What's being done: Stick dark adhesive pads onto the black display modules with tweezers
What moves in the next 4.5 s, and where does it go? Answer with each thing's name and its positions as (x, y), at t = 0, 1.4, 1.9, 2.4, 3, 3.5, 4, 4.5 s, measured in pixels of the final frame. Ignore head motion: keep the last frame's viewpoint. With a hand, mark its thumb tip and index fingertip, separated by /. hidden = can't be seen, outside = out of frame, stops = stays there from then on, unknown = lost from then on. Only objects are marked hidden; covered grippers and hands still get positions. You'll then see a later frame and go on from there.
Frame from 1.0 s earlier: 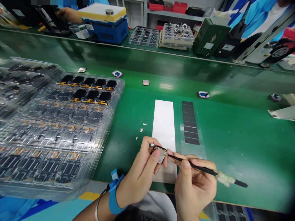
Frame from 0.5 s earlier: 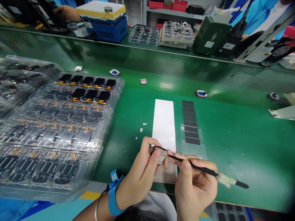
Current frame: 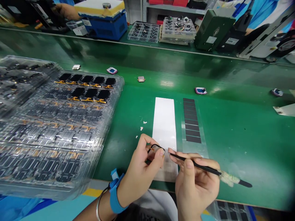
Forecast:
black tweezers with taped handle: (207, 169) (240, 170) (244, 168) (262, 177) (241, 184) (221, 181) (218, 177) (217, 177)
black display module with orange flex cable: (156, 152) (192, 169) (194, 170) (192, 163) (169, 153) (169, 149) stops
left hand: (162, 148)/(156, 151) (197, 173)/(197, 177) (194, 171)/(198, 168) (198, 165)/(199, 168) (177, 156)/(184, 146) (173, 154)/(178, 132) (172, 154)/(177, 131) (169, 152)/(176, 130)
right hand: (188, 159)/(196, 162) (216, 163)/(219, 163) (221, 159)/(225, 161) (243, 166)/(248, 168) (202, 167)/(222, 172) (189, 163)/(206, 169) (189, 162)/(204, 167) (187, 162)/(203, 167)

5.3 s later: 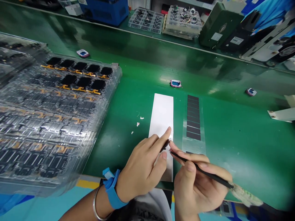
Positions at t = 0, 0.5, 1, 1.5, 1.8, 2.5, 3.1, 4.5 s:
black tweezers with taped handle: (214, 176) (213, 175) (213, 178) (215, 180) (214, 179) (212, 179) (211, 180) (201, 149)
black display module with orange flex cable: (165, 145) (165, 145) (165, 145) (164, 145) (165, 146) (164, 145) (163, 148) (142, 153)
left hand: (166, 152)/(172, 128) (165, 150)/(173, 127) (164, 150)/(172, 128) (164, 150)/(173, 129) (164, 150)/(173, 129) (164, 150)/(172, 128) (162, 148)/(172, 129) (142, 152)/(145, 148)
right hand: (187, 161)/(203, 166) (186, 160)/(201, 165) (183, 160)/(199, 166) (183, 161)/(200, 167) (183, 161)/(200, 167) (181, 160)/(197, 167) (180, 162)/(196, 167) (181, 145)/(175, 144)

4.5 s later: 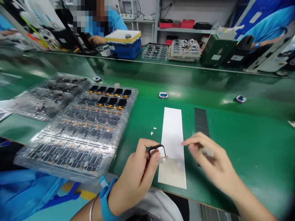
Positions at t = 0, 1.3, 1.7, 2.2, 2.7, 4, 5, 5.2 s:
black tweezers with taped handle: (206, 152) (212, 126) (205, 135) (174, 171) (165, 170) (171, 139) (167, 148) (168, 150)
black display module with orange flex cable: (158, 153) (160, 96) stops
black display module with orange flex cable: (103, 100) (105, 100) (109, 99) (149, 151) (148, 150) stops
left hand: (158, 152)/(160, 150) (109, 100)/(106, 96) (108, 103)/(114, 93) (151, 149)/(153, 149) (152, 149)/(155, 150) (148, 148)/(147, 149) (148, 147)/(147, 146) (147, 146)/(147, 146)
right hand: (189, 149)/(184, 148) (198, 119)/(201, 121) (186, 123)/(190, 126) (162, 149)/(158, 148) (160, 149)/(154, 145) (151, 142)/(153, 148) (151, 148)/(150, 151) (151, 146)/(149, 151)

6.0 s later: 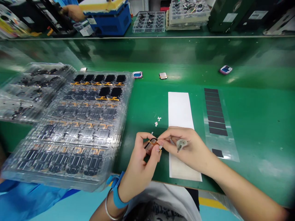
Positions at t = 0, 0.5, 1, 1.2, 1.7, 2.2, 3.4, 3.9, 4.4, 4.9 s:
black tweezers with taped handle: (179, 144) (236, 157) (231, 153) (243, 156) (233, 164) (229, 163) (228, 162) (228, 162) (228, 162) (231, 156)
black display module with orange flex cable: (153, 146) (188, 182) (190, 178) (189, 175) (176, 149) (175, 149) (175, 148) (176, 148) (175, 150) (167, 148)
left hand: (157, 143)/(155, 141) (182, 178)/(189, 182) (181, 178)/(188, 179) (181, 177)/(193, 174) (172, 141)/(173, 143) (173, 141)/(175, 143) (175, 142)/(176, 143) (174, 143)/(176, 144) (172, 145)/(175, 144) (172, 144)/(166, 143)
right hand: (161, 141)/(158, 144) (213, 152)/(210, 155) (210, 148)/(211, 152) (221, 150)/(223, 153) (214, 153)/(216, 158) (213, 152)/(217, 155) (211, 152)/(216, 156) (212, 153)/(216, 156) (211, 152)/(216, 155) (213, 150)/(213, 145)

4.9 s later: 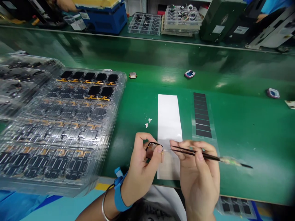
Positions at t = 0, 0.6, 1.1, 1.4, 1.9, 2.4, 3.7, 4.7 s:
black tweezers with taped handle: (210, 157) (209, 157) (181, 129) (167, 123) (240, 132) (254, 162) (284, 193) (250, 181)
black display module with orange flex cable: (154, 150) (149, 152) (153, 153) (155, 151) (159, 152) (200, 165) (187, 157) (183, 149)
left hand: (159, 145)/(154, 145) (153, 146)/(148, 146) (153, 149)/(151, 147) (154, 147)/(154, 148) (167, 149)/(162, 151) (202, 173)/(206, 172) (191, 158)/(200, 155) (184, 155)/(192, 137)
right hand: (196, 151)/(195, 146) (177, 146)/(186, 147) (164, 132)/(163, 129) (162, 125)/(154, 121) (230, 128)/(213, 134) (226, 158)/(231, 157) (240, 176)/(269, 184) (216, 164)/(235, 170)

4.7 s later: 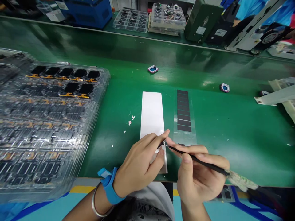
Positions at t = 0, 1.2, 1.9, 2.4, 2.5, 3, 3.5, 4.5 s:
black tweezers with taped handle: (211, 166) (207, 164) (204, 168) (203, 169) (209, 165) (173, 92) (178, 73) (141, 162)
black display module with orange flex cable: (161, 144) (160, 141) (160, 141) (159, 142) (158, 142) (146, 89) (171, 77) (153, 73)
black display module with orange flex cable: (71, 88) (71, 88) (71, 88) (71, 88) (71, 88) (71, 88) (70, 87) (121, 141)
left hand: (162, 149)/(171, 131) (163, 146)/(170, 129) (163, 146)/(170, 130) (161, 145)/(170, 131) (160, 147)/(170, 136) (81, 121)/(85, 88) (80, 86)/(71, 84) (127, 141)/(129, 142)
right hand: (186, 154)/(199, 158) (181, 153)/(195, 156) (178, 156)/(193, 160) (177, 156)/(190, 159) (189, 155)/(201, 157) (148, 90)/(152, 100) (173, 75)/(179, 76) (134, 141)/(130, 140)

